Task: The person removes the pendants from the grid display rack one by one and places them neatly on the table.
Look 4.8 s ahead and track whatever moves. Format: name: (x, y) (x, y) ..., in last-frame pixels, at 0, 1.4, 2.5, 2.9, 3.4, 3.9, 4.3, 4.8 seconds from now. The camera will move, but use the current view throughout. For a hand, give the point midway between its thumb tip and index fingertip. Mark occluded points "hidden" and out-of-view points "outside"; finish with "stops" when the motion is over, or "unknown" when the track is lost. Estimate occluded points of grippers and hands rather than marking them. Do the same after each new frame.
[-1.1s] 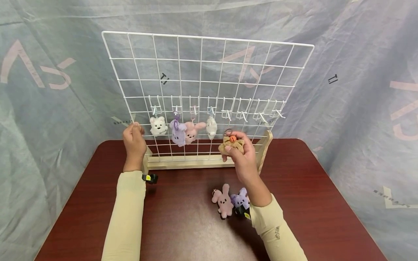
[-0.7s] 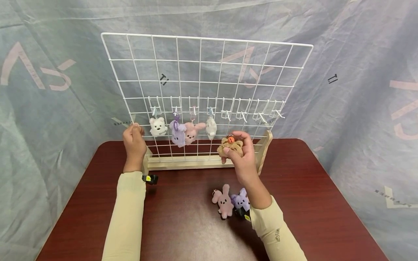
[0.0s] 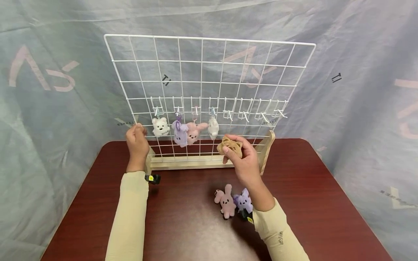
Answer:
brown plush animal pendant: (230, 147) (224, 150) (216, 163) (213, 169) (210, 174) (207, 180) (206, 189) (203, 200)
right hand: (225, 143) (220, 151) (211, 166) (209, 172) (206, 178) (203, 185) (203, 194) (203, 205)

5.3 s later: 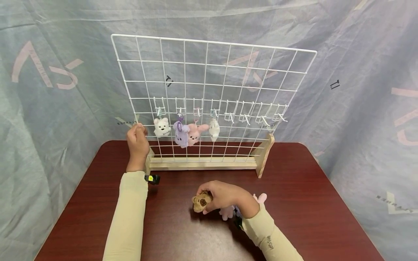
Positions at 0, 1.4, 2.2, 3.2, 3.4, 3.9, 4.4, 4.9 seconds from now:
right hand: (202, 208) (201, 205) (209, 207) (201, 166) (207, 154) (214, 137) (210, 132) (210, 131)

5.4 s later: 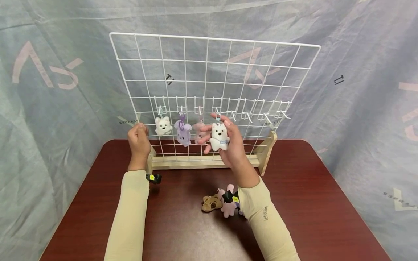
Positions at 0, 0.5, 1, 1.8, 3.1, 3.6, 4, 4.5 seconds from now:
white plush dog pendant with blue scarf: (219, 136) (219, 136) (221, 136) (216, 137) (206, 153) (203, 159) (197, 166) (194, 177)
right hand: (217, 118) (219, 116) (220, 115) (216, 116) (202, 138) (197, 145) (190, 158) (188, 176)

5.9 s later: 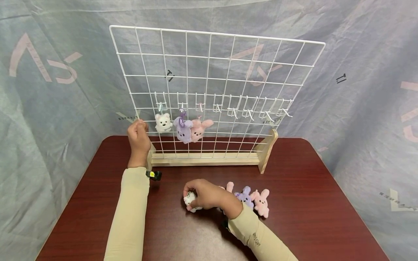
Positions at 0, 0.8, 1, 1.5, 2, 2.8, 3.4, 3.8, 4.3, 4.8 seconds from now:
pink plush bunny pendant: (199, 130) (199, 130) (199, 130) (199, 130) (199, 130) (198, 132) (202, 139) stops
right hand: (188, 205) (191, 200) (190, 199) (187, 175) (188, 152) (195, 138) (200, 132) (199, 130) (198, 127) (198, 125)

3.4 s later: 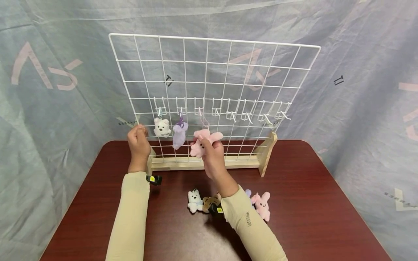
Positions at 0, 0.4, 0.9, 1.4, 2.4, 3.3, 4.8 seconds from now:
pink plush bunny pendant: (202, 143) (202, 146) (201, 146) (202, 146) (193, 157) (180, 182) (178, 202)
right hand: (199, 136) (199, 134) (198, 131) (197, 129) (189, 148) (173, 174) (176, 194)

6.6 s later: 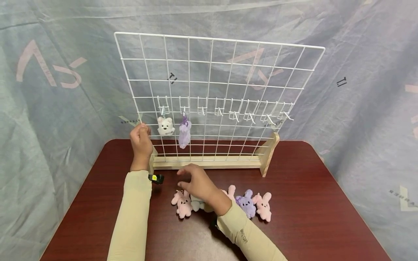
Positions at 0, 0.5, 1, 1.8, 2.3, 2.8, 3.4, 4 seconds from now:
purple plush bunny pendant: (185, 135) (185, 135) (185, 135) (178, 138) (184, 144) (186, 143) (186, 142) (182, 156)
right hand: (178, 179) (182, 152) (183, 139) (180, 130) (186, 126) (194, 122) (189, 122) (183, 144)

